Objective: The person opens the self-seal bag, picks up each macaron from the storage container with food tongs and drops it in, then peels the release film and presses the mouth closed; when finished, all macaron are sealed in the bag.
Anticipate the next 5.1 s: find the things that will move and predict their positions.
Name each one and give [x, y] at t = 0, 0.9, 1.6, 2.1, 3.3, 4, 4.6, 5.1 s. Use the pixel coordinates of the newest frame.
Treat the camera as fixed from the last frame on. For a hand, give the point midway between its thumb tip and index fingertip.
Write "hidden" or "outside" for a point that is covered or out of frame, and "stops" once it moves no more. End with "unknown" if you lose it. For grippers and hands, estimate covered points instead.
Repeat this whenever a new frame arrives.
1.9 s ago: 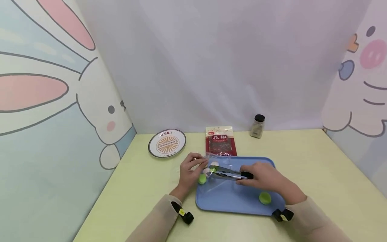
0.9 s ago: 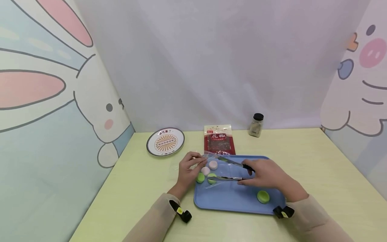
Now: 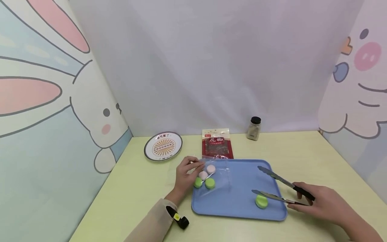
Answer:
metal food tongs with black handle: [283, 190] [284, 189] [284, 191] [284, 191] [284, 191] [284, 192] [280, 192] [255, 179]
green macaron: [261, 201] [261, 187] [261, 188] [261, 188] [263, 183] [261, 185] [257, 184] [235, 175]
right hand: [296, 205] [295, 200] [295, 202] [295, 201] [298, 205] [298, 207] [295, 207] [269, 191]

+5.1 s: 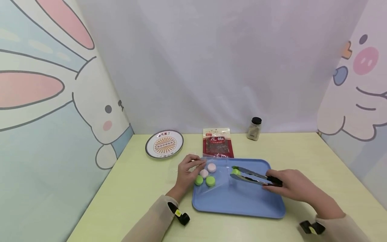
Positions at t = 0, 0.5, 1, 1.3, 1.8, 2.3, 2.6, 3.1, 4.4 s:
metal food tongs with black handle: [255, 177] [234, 174] [236, 173] [240, 171] [286, 171] [296, 177] [296, 178] [292, 178] [295, 181]
green macaron: [236, 173] [216, 171] [221, 176] stops
left hand: [205, 165] [205, 165] [205, 165] [206, 166] [205, 165] [205, 166] [205, 166] [205, 166] [221, 156]
right hand: [268, 189] [243, 182] [245, 182] [250, 182] [289, 176] [302, 180] [301, 179] [292, 176] [220, 198]

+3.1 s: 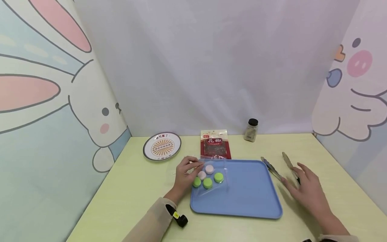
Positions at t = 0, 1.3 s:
left hand: [203, 167] [219, 157]
right hand: [288, 176] [218, 200]

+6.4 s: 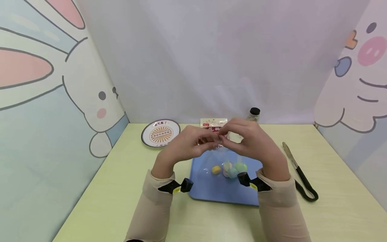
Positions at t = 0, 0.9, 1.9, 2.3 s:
left hand: [220, 146] [215, 138] stops
right hand: [221, 140] [218, 134] [215, 135] [217, 132]

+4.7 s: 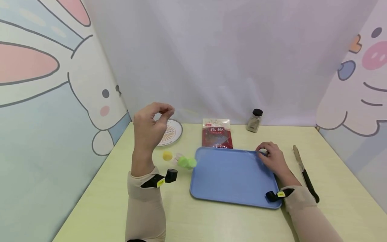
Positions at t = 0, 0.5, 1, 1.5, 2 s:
clear self-seal bag: [190, 138] [194, 138] [196, 140] [198, 141] [204, 142]
left hand: [171, 110] [174, 110] [183, 113] [186, 114] [196, 115]
right hand: [261, 154] [259, 151] [259, 149] [257, 146] [236, 141]

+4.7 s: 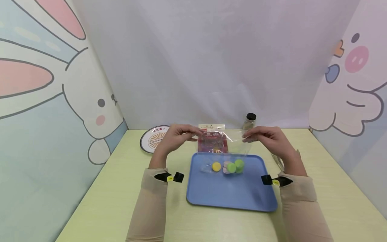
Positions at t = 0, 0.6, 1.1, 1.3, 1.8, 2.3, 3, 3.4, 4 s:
left hand: [198, 134] [201, 136] [211, 138] [210, 139] [216, 145] [217, 146] [212, 145] [203, 141] [201, 141]
right hand: [252, 136] [250, 136] [252, 137] [251, 136] [235, 146] [241, 147] [247, 145] [254, 142] [258, 144]

